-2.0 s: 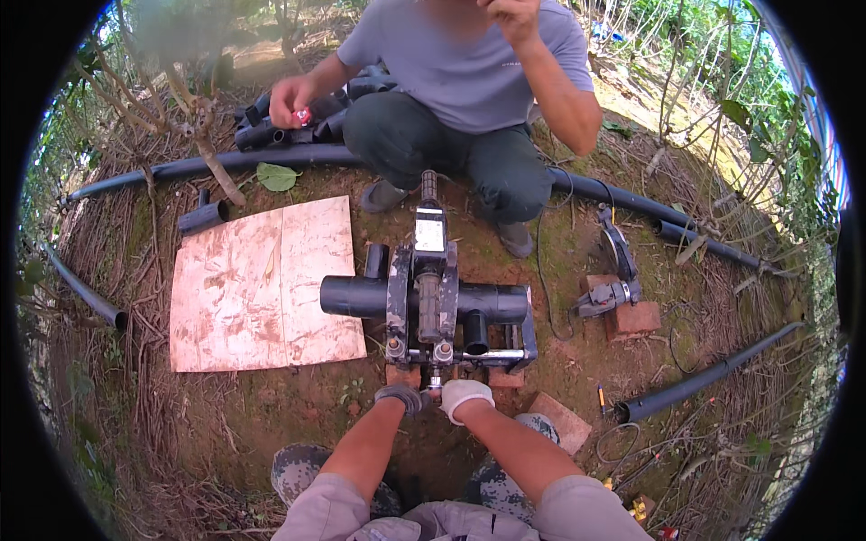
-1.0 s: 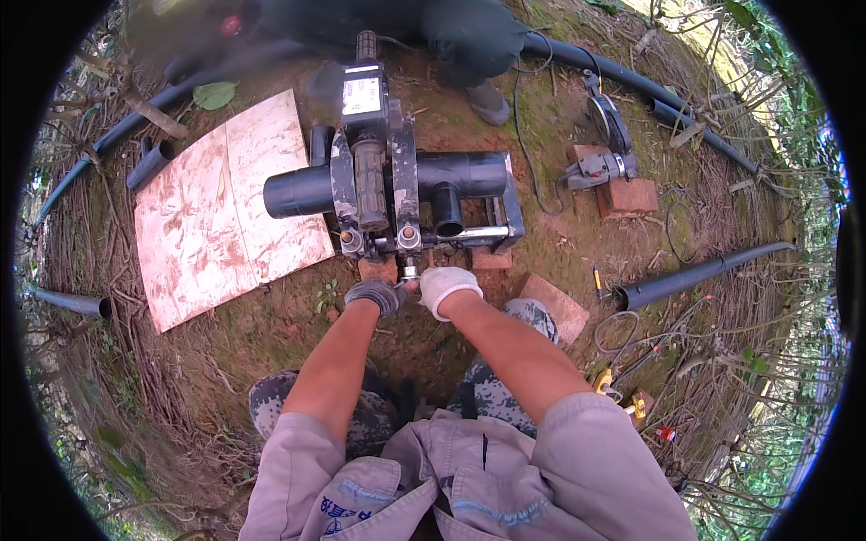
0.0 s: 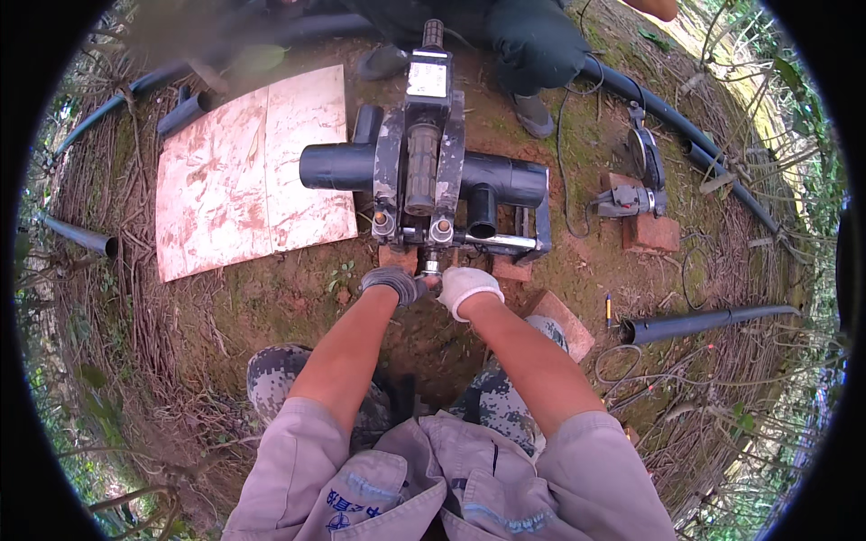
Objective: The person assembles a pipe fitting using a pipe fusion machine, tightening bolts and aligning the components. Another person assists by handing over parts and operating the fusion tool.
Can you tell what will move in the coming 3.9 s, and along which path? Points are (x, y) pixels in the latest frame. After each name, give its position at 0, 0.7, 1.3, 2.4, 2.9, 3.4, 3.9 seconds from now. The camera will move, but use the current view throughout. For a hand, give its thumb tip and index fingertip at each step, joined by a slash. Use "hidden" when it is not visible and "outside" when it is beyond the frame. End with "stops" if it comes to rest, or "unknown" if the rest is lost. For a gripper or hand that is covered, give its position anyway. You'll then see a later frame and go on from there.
right hand: (445, 294)/(453, 287) (456, 296)/(469, 282) (455, 295)/(468, 281) (452, 293)/(462, 285) (447, 293)/(453, 288) stops

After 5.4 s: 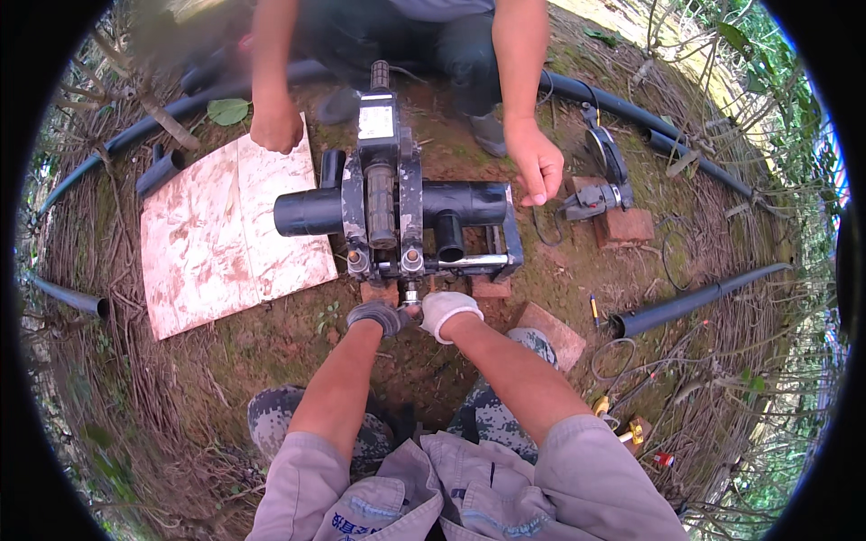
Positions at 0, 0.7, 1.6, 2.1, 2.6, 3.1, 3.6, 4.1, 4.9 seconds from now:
metal crank handle of the fusion machine: (411, 307) (409, 307) (409, 306) (411, 305) (417, 303) (425, 300) (429, 298) (426, 300) (417, 302)
left hand: (419, 305)/(386, 305) (413, 307)/(382, 304) (414, 306)/(383, 305) (418, 305)/(386, 305) (422, 303)/(389, 303) (430, 306)/(390, 277) (431, 309)/(393, 278) (430, 309)/(391, 276) (420, 305)/(393, 291)
right hand: (428, 318)/(433, 313) (425, 316)/(430, 312) (424, 322)/(432, 313) (428, 319)/(435, 311) (430, 313)/(441, 308) (439, 313)/(448, 303) (444, 313)/(452, 300) (441, 314)/(449, 303) (435, 314)/(440, 309)

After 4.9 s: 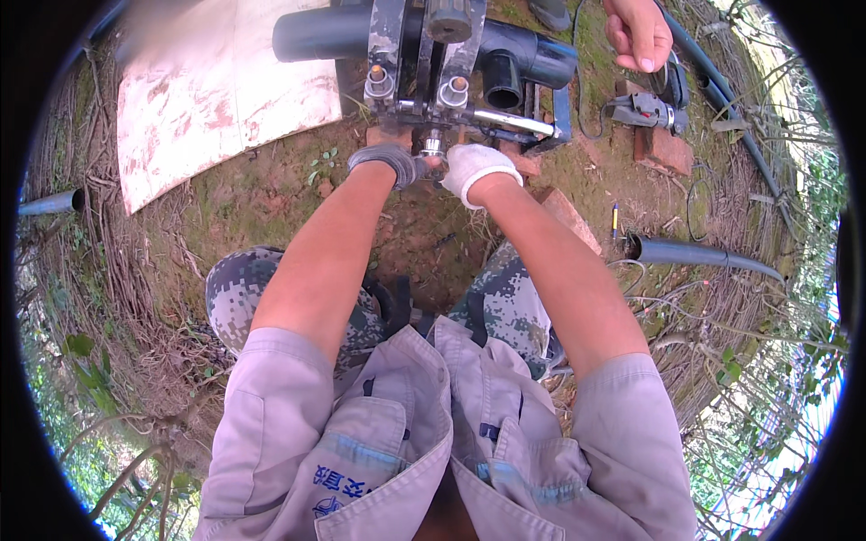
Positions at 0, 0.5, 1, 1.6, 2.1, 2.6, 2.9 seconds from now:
metal crank handle of the fusion machine: (432, 158) (429, 155) (435, 156) (451, 157) (442, 158) (425, 156) (421, 155)
left hand: (435, 162)/(403, 142) (437, 163)/(405, 136) (444, 158)/(402, 137) (455, 159)/(425, 152) (444, 155)/(409, 135) (429, 153)/(391, 156) (429, 155)/(392, 152)
right hand: (453, 175)/(458, 170) (454, 173)/(457, 170) (454, 173)/(465, 167) (458, 168)/(479, 165) (460, 179)/(472, 169) (447, 179)/(451, 173) (441, 177)/(447, 170)

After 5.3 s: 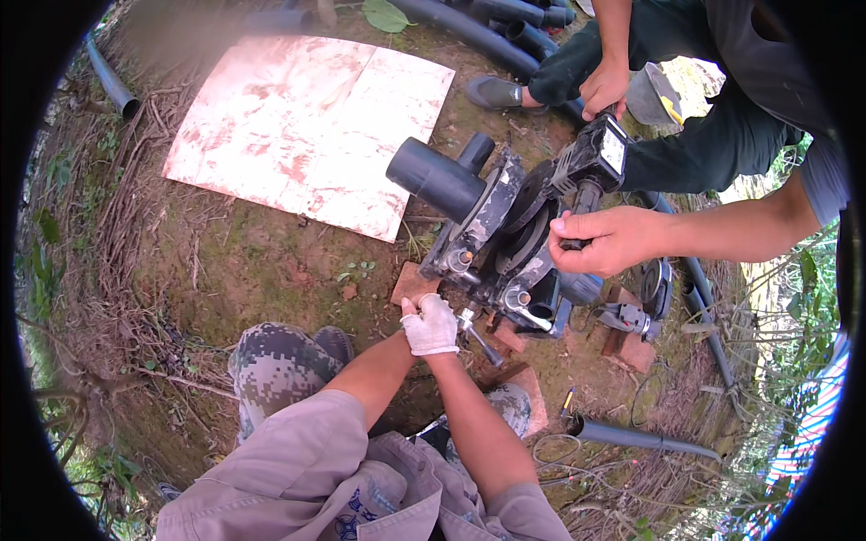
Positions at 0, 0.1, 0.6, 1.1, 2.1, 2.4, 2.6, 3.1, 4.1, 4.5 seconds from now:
metal crank handle of the fusion machine: (463, 323) (466, 324) (459, 317) (447, 313) (429, 321) (426, 322) (425, 321) (424, 319) (429, 316) (439, 309)
left hand: (452, 314)/(451, 302) (460, 328)/(450, 314) (438, 325)/(425, 303) (461, 308)/(436, 315) (424, 322)/(425, 301) (418, 322)/(418, 303) (414, 322)/(415, 303) (413, 321)/(415, 298) (447, 310)/(443, 315) (452, 305)/(448, 310)
right hand: (403, 304)/(414, 309) (404, 304)/(415, 310) (464, 329)/(474, 335) (443, 323)/(451, 317) (432, 328)/(438, 328) (425, 329)/(435, 326) (418, 328)/(433, 327) (417, 327)/(429, 323) (427, 324)/(424, 318) (442, 337)/(447, 323)

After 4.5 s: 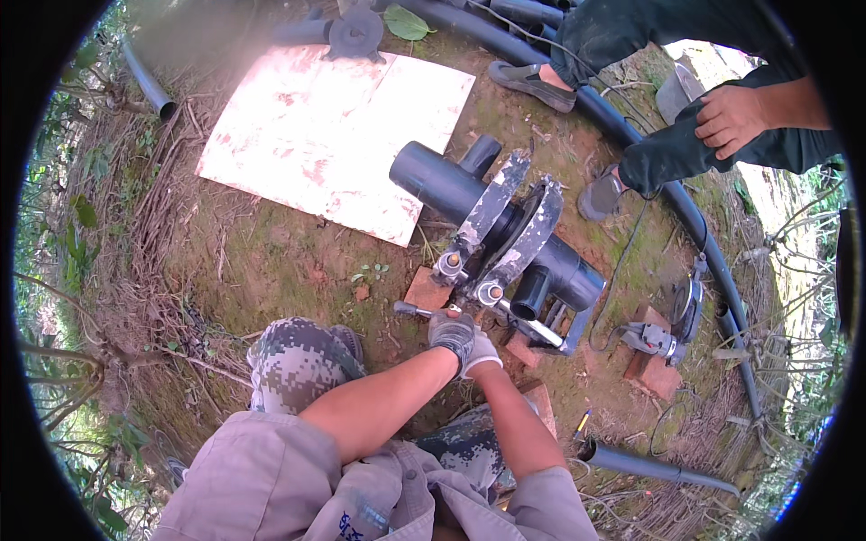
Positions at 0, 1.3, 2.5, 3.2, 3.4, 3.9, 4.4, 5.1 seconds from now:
metal crank handle of the fusion machine: (447, 318) (443, 315) (424, 321) (437, 319) (433, 315) (417, 296) (425, 309) (434, 317)
silver adjustable wrench: hidden hidden (420, 439) (463, 387) (479, 386) (431, 379) (486, 387) (506, 357)
left hand: (459, 314)/(455, 319) (477, 314)/(471, 319) (443, 304)/(437, 312) (450, 309)/(442, 310) (448, 304)/(444, 308) (432, 287)/(427, 299) (443, 288)/(441, 305) (441, 286)/(446, 317)
right hand: (447, 346)/(455, 332) (621, 442)/(630, 442) (438, 418)/(446, 415) (456, 385)/(465, 385) (473, 388)/(482, 384) (426, 390)/(429, 387) (473, 381)/(489, 379) (482, 351)/(493, 342)

